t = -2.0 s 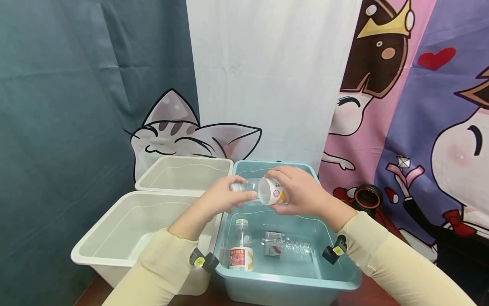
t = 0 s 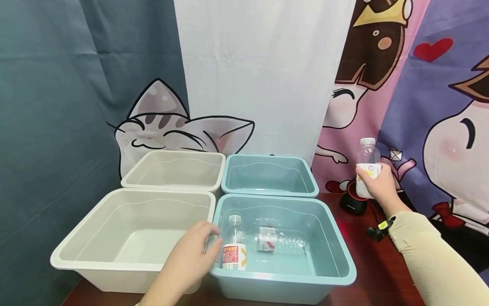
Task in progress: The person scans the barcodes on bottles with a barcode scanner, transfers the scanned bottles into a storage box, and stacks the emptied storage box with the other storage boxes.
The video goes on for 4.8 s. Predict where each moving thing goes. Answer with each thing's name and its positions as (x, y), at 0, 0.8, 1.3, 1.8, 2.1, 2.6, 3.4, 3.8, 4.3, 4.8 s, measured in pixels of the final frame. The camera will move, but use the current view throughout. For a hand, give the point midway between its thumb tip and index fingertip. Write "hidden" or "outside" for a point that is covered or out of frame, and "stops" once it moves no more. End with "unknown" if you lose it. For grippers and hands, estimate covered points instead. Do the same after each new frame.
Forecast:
clear bottle with white, red and orange label: (368, 169) (351, 179) (350, 177) (334, 157) (315, 151) (302, 154) (270, 183) (268, 189) (265, 190) (264, 185)
right hand: (365, 169) (356, 183) (353, 180) (336, 160) (318, 155) (302, 157) (271, 184) (270, 190) (266, 193) (265, 188)

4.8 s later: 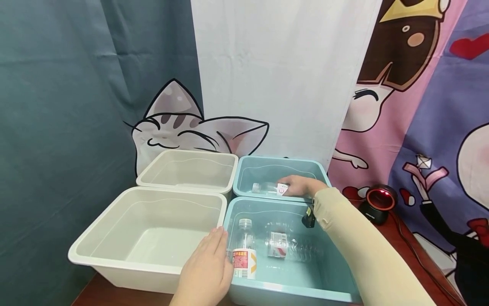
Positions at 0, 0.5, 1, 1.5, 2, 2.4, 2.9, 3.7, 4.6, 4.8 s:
clear bottle with white, red and orange label: (277, 189) (278, 192) (279, 194) (279, 192) (278, 183) (270, 164) (258, 161) (276, 183) (276, 194) (276, 194)
right hand: (277, 192) (278, 195) (278, 197) (279, 194) (278, 184) (268, 164) (258, 161) (278, 184) (284, 196) (283, 194)

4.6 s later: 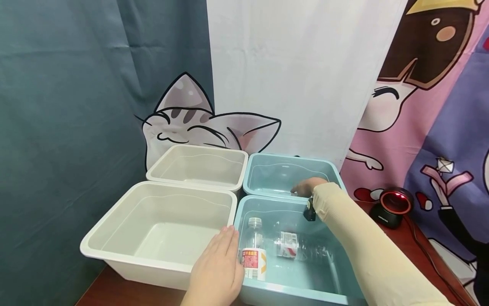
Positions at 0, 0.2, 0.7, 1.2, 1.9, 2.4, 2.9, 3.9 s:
clear bottle with white, red and orange label: (286, 193) (286, 193) (298, 195) stops
ribbed clear water bottle with red and white label: (297, 247) (297, 247) (297, 247) (297, 247) (298, 252) (298, 255) (299, 260) (308, 240)
left hand: (235, 247) (236, 247) (236, 248) (235, 247) (238, 246) (247, 253) stops
right hand: (294, 196) (294, 194) (287, 175) (287, 204) (295, 251) (294, 254) (296, 261) (306, 244)

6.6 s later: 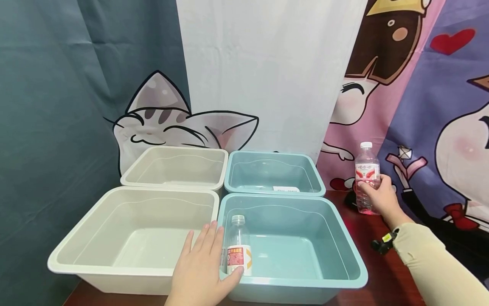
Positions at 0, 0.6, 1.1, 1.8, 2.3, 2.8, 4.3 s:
ribbed clear water bottle with red and white label: (368, 178) (366, 185) (366, 189) (365, 178) (349, 160) (323, 149) (220, 157)
right hand: (369, 180) (370, 191) (371, 194) (369, 184) (353, 165) (326, 152) (221, 157)

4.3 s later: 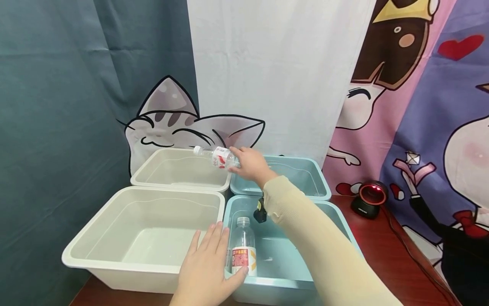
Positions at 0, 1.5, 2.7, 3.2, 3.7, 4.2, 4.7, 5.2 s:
ribbed clear water bottle with red and white label: (227, 159) (197, 183) stops
clear bottle with white, red and orange label: (244, 248) (244, 248) (244, 248) (244, 248) (244, 248) (244, 248) (245, 247) (253, 241)
right hand: (228, 159) (201, 165) (263, 198) (268, 255) (269, 282) (251, 273) (242, 256) (248, 246)

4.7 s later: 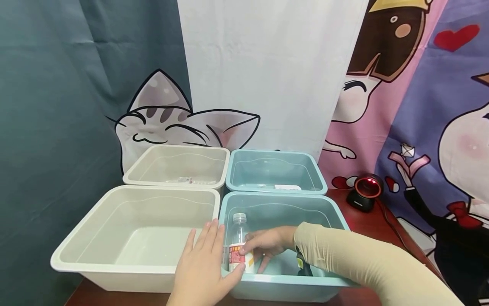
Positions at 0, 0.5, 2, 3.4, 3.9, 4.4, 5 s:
clear bottle with white, red and orange label: (241, 245) (249, 239) (289, 178) (360, 151) (370, 163) (367, 175) (363, 176)
right hand: (238, 254) (244, 243) (283, 173) (356, 149) (371, 161) (369, 175) (366, 178)

